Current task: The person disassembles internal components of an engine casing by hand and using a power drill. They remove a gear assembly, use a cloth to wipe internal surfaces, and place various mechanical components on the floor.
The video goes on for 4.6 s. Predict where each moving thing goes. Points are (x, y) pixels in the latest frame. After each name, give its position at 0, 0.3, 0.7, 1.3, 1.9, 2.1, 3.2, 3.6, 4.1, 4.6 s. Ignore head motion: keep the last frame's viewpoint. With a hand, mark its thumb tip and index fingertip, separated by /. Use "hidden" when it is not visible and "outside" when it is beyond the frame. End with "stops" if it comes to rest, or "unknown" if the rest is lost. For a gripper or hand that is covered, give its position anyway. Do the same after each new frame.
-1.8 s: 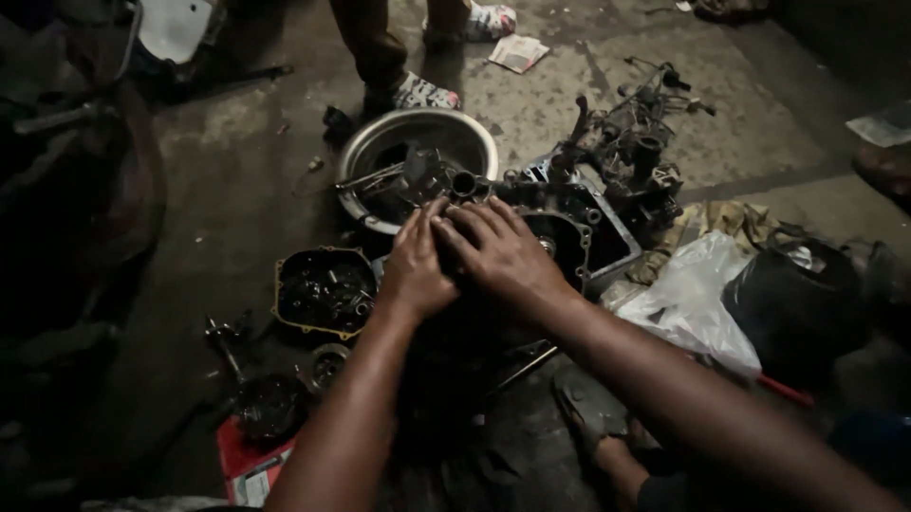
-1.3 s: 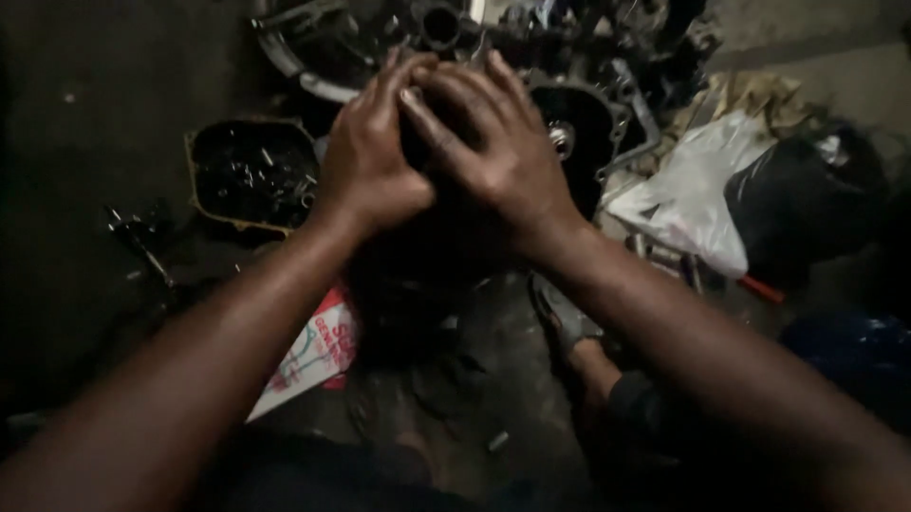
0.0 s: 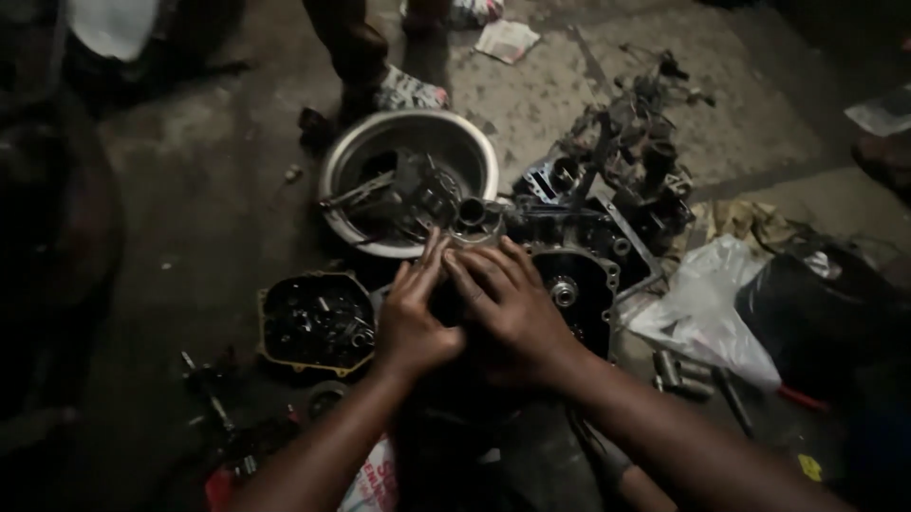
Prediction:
left hand: (460, 315)/(444, 235) (455, 322)/(435, 225) (442, 299)/(440, 258) (433, 297)/(422, 249) (444, 337)/(415, 296) (448, 305)/(423, 282) (457, 301)/(449, 277) (454, 301)/(445, 273) (408, 280)/(425, 249) (413, 261)/(420, 233)
right hand: (469, 349)/(451, 253) (487, 356)/(464, 255) (454, 336)/(432, 248) (461, 349)/(429, 237) (528, 260)/(515, 73) (618, 282)/(572, 94) (636, 316)/(611, 282) (648, 325)/(610, 289) (665, 327)/(613, 287) (680, 333)/(623, 290)

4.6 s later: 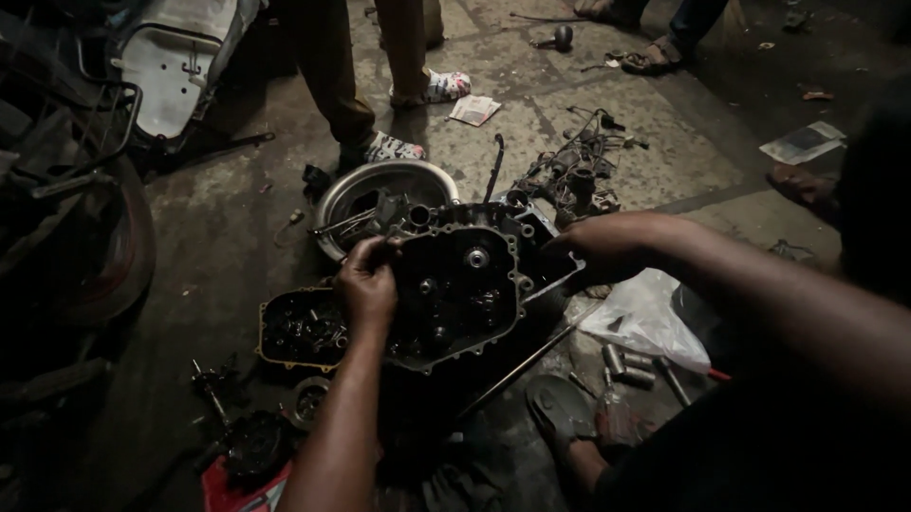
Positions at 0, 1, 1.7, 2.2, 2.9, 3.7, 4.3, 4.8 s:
long narrow steel socket: (673, 384) (673, 384) (673, 384) (673, 384) (673, 384) (658, 358) (650, 344) (608, 200)
left hand: (385, 260)/(389, 238) (380, 270)/(382, 252) (379, 251)/(380, 241) (383, 254)/(373, 240) (347, 252)/(349, 245) (375, 262)/(368, 233) (382, 251)/(388, 250) (392, 246)/(395, 244)
right hand: (563, 290)/(528, 268) (551, 294)/(524, 278) (559, 292)/(537, 268) (564, 299)/(542, 261) (633, 315)/(630, 289) (646, 381)/(659, 376) (640, 353)/(648, 358) (614, 211)/(613, 200)

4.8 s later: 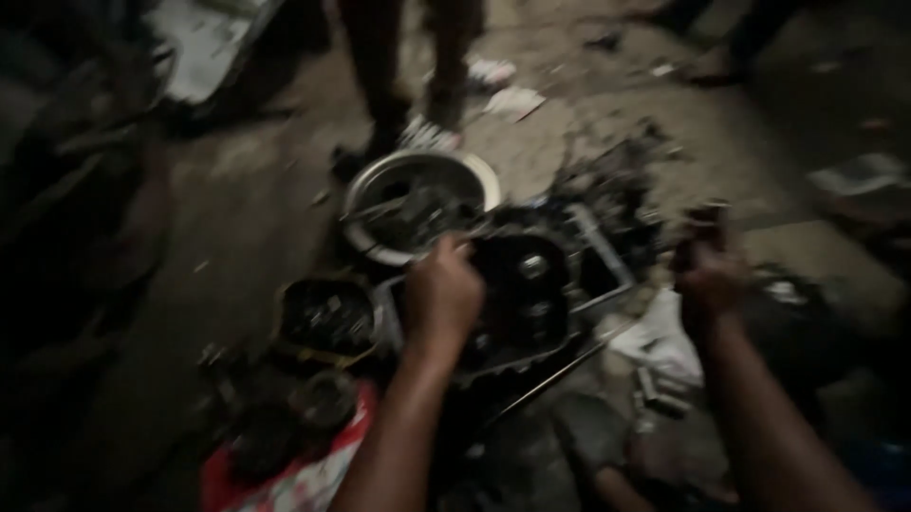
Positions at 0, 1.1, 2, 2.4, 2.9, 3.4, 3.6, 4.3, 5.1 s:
long narrow steel socket: (707, 218) hidden hidden hidden hidden hidden (535, 216) (572, 413) (558, 411)
dark grey cloth rag: outside outside outside outside outside outside outside outside (508, 505)
left hand: (464, 244)/(464, 242) (453, 258)/(455, 233) (445, 253)/(447, 225) (441, 261)/(437, 236) (439, 261)/(437, 238) (457, 258)/(446, 222) (463, 249)/(448, 235) (480, 250)/(461, 220) (463, 249)/(457, 224)
right hand: (702, 228)/(702, 215) (500, 231)/(469, 208) (499, 225)/(474, 202) (460, 218)/(430, 210) (471, 225)/(469, 219) (482, 229)/(483, 228) (506, 236)/(517, 238) (560, 433)/(566, 430) outside/(487, 503)

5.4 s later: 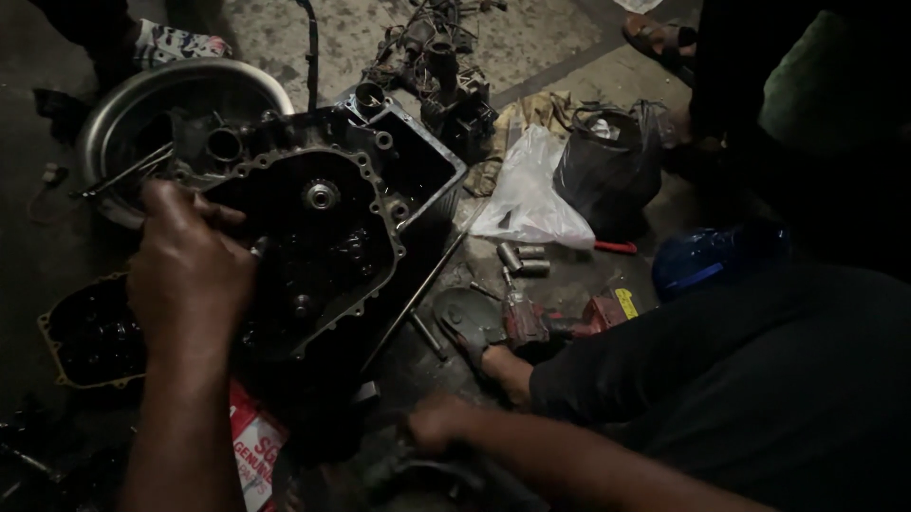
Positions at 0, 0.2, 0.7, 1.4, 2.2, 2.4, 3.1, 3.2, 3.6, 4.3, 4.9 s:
small slim steel socket: (485, 292) (485, 292) (485, 292) (477, 220) (466, 125) (452, 137) (501, 219) (505, 111) hidden hidden hidden
left hand: (210, 229)/(185, 202) (211, 229)/(186, 202) (209, 221)/(189, 207) (231, 234)/(207, 204) (224, 216)/(216, 194) (230, 216)/(216, 198) (198, 218)/(175, 200) (248, 223)/(218, 200) (239, 221)/(205, 199) (243, 225)/(194, 201) (234, 228)/(199, 190)
right hand: (420, 452)/(415, 442) (406, 445)/(422, 431) (420, 396)/(412, 387) (485, 277)/(491, 280) (454, 131)/(464, 118) (438, 139)/(451, 125) (505, 224)/(490, 233) (493, 151)/(483, 138) (232, 158)/(183, 144) (250, 198)/(190, 165) (432, 406)/(424, 397)

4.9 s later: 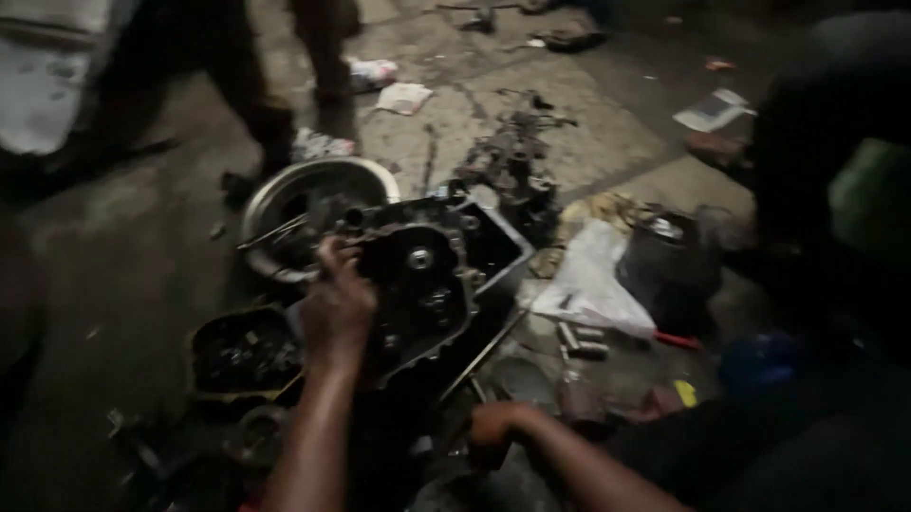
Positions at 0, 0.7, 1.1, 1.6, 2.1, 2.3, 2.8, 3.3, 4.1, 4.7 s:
left hand: (352, 270)/(335, 240) (331, 248)/(330, 264) (330, 255)/(315, 263) (336, 272)/(315, 265) (350, 265)/(338, 255) (342, 259)/(333, 248) (331, 248)/(332, 238) (327, 256)/(332, 244) (294, 251)/(313, 245) (304, 252)/(322, 254)
right hand: (480, 461)/(472, 452) (449, 507)/(448, 506) outside outside (550, 510)/(515, 505) outside/(519, 507) outside/(447, 510) outside/(454, 507) (558, 344)/(565, 329) (546, 328)/(573, 320)

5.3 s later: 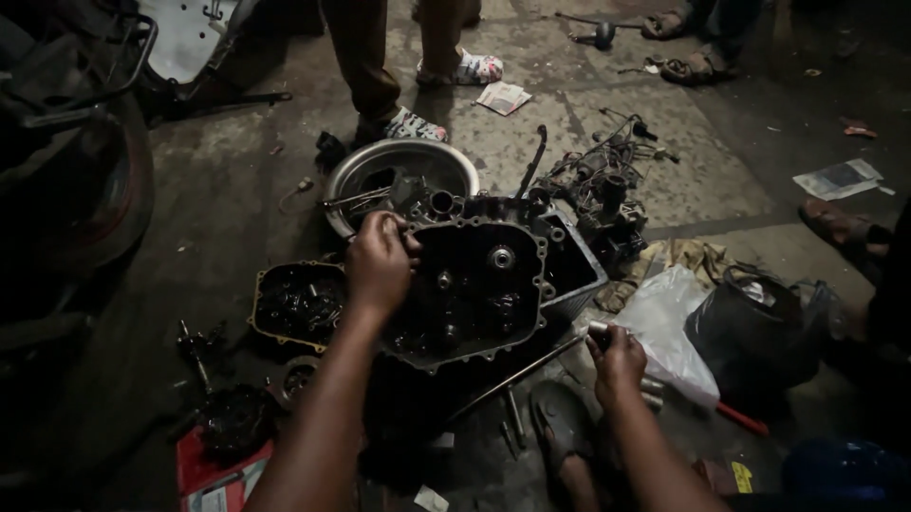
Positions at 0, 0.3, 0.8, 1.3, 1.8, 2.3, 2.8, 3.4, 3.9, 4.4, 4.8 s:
thick chrome socket: (598, 331) (621, 296) (582, 246) (582, 245) (603, 276) (487, 278) hidden hidden hidden hidden hidden
left hand: (392, 220)/(406, 224) (416, 233)/(422, 232) (417, 242)/(432, 230) (413, 244)/(419, 228) (417, 250)/(423, 233) (418, 249)/(425, 235) (420, 259)/(423, 245) (409, 258)/(398, 221) (411, 271)/(398, 215) (402, 250)/(407, 216) (419, 279)/(397, 217)
right hand: (615, 327)/(607, 328) (641, 297)/(629, 294) (585, 266)/(588, 221) (587, 258)/(584, 215) (613, 245)/(600, 245) (502, 322)/(479, 270) (434, 241)/(407, 224) (441, 234)/(456, 217) (426, 215)/(447, 211) (419, 206)/(435, 207) (419, 222)/(418, 222)

